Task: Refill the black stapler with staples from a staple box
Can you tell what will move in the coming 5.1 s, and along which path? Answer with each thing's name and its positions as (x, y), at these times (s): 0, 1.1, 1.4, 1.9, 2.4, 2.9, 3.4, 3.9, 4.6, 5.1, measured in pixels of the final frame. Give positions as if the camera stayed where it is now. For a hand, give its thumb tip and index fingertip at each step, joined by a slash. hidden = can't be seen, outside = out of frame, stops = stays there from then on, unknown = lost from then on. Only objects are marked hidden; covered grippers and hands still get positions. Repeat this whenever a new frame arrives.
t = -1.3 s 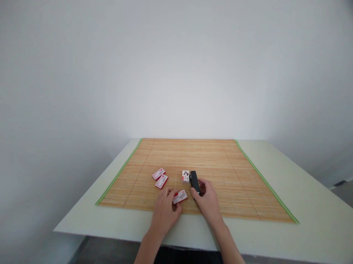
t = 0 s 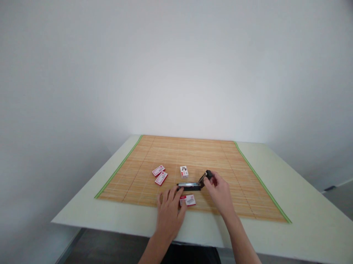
left hand: (181, 201)/(185, 189) (183, 204)/(185, 193) (183, 204)/(184, 193) (183, 205)/(184, 194) (184, 204)/(185, 193) (184, 205)/(184, 194) (182, 204)/(181, 195) (183, 203)/(181, 189) stops
right hand: (207, 178)/(206, 176) (190, 187)/(186, 186) (187, 183)/(186, 185) (197, 186)/(196, 187) (197, 194)/(194, 205) (194, 203)/(193, 194) (204, 202)/(201, 192) (192, 187)/(190, 186) (189, 178)/(189, 184) (188, 181)/(186, 185)

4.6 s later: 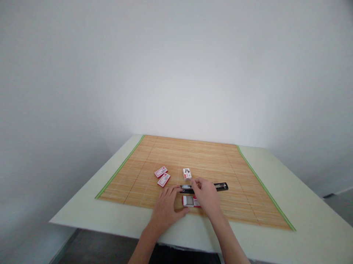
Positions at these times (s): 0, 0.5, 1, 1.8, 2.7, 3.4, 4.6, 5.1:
red and white staple box: (161, 172) (161, 172) (161, 172) (161, 172) (161, 172) (161, 172) (163, 170) (151, 176)
red and white staple box: (164, 180) (164, 180) (164, 180) (164, 180) (164, 180) (164, 180) (164, 179) (144, 186)
left hand: (187, 210)/(185, 191) (186, 209)/(184, 192) (186, 210)/(184, 191) (183, 208)/(185, 197) (186, 208)/(186, 197) (185, 201)/(184, 190) (166, 178)/(166, 169) (171, 182)/(175, 171)
right hand: (192, 181)/(192, 187) (191, 184)/(189, 188) (191, 183)/(188, 190) (193, 201)/(191, 203) (197, 209)/(192, 200) (209, 184)/(207, 183) (201, 187)/(200, 185) (202, 187)/(201, 184)

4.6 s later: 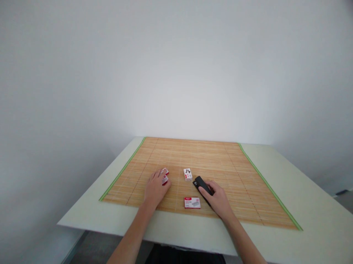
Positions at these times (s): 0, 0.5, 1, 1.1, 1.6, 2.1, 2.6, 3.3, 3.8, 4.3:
black stapler: (204, 188) (204, 189) (205, 189) (204, 189) (205, 189) (204, 189) (196, 190) (162, 182) stops
red and white staple box: (164, 172) (152, 178) (152, 178) (152, 178) (152, 178) (152, 178) (152, 178) (151, 175) stops
red and white staple box: (164, 180) (145, 187) (145, 187) (145, 187) (145, 187) (145, 187) (148, 185) (149, 184) hidden hidden
red and white staple box: (192, 203) (192, 203) (192, 203) (192, 203) (189, 203) (183, 199) (157, 194) (152, 193) (150, 193) (149, 193)
small white box with black print: (188, 174) (188, 174) (166, 168) (163, 169) (159, 169) stops
left hand: (167, 179)/(167, 170) (171, 183)/(176, 171) (171, 174)/(173, 170) (170, 175)/(171, 170) (190, 200)/(193, 194) (180, 203)/(186, 196) (154, 184)/(152, 176) (149, 175)/(151, 168) (149, 175)/(152, 171) (147, 175)/(150, 171)
right hand: (202, 188)/(201, 185) (202, 187)/(202, 185) (203, 187)/(202, 184) (202, 187)/(202, 185) (203, 187)/(202, 184) (203, 187)/(202, 183) (195, 199)/(197, 183) (161, 197)/(166, 177) stops

